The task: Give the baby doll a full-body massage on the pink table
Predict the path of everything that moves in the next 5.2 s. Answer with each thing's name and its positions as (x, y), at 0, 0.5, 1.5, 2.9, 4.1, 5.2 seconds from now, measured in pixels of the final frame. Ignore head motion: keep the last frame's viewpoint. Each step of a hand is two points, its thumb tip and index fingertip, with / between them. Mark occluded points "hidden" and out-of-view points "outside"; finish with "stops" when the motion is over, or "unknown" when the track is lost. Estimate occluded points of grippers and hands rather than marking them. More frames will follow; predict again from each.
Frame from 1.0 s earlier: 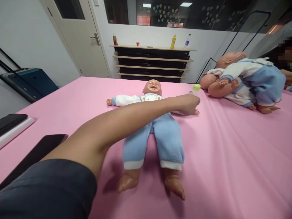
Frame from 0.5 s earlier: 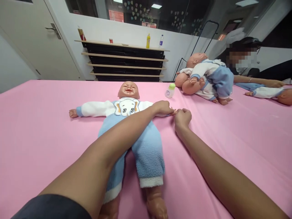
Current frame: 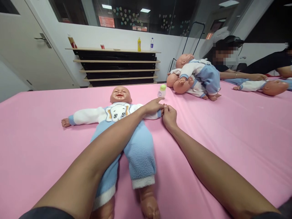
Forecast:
left hand: (164, 107)/(164, 106) (164, 107)/(163, 110) (163, 107)/(161, 110) (161, 117)/(158, 114) (162, 118)/(158, 116) (163, 114)/(157, 112)

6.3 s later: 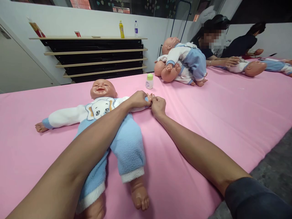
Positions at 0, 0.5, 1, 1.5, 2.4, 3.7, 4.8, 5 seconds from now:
baby doll in blue and white outfit: (104, 128) (103, 127) (103, 128) (103, 128) (104, 128) (115, 124) (108, 125) (109, 125)
left hand: (150, 104)/(146, 103) (150, 102)/(146, 101) (149, 102)/(146, 101) (149, 105)/(146, 103) (150, 108)/(147, 107) (54, 128)/(51, 122) (38, 114)/(48, 109) (38, 112)/(48, 107)

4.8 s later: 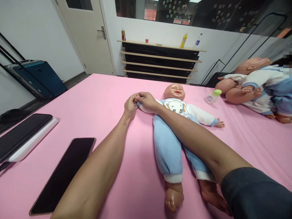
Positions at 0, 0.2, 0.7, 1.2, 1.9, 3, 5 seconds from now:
left hand: (136, 96)/(140, 94) (137, 95)/(140, 93) (141, 96)/(141, 92) (142, 96)/(142, 92) (149, 107)/(144, 94) (148, 107)/(145, 92) (147, 107)/(145, 97)
right hand: (136, 96)/(134, 97) (137, 94)/(138, 96) (140, 91)/(140, 96) (141, 91)/(141, 97) (139, 95)/(140, 96) (141, 88)/(142, 94) (140, 91)/(140, 95)

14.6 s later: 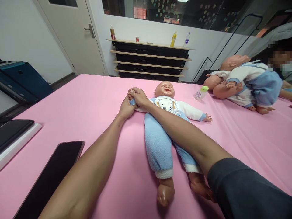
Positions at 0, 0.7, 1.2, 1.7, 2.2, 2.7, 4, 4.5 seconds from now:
left hand: (138, 106)/(136, 98) (138, 106)/(136, 99) (139, 106)/(136, 98) (139, 106)/(136, 97) (139, 106)/(136, 99) (139, 106)/(137, 97) (138, 105)/(136, 97) (138, 103)/(127, 88)

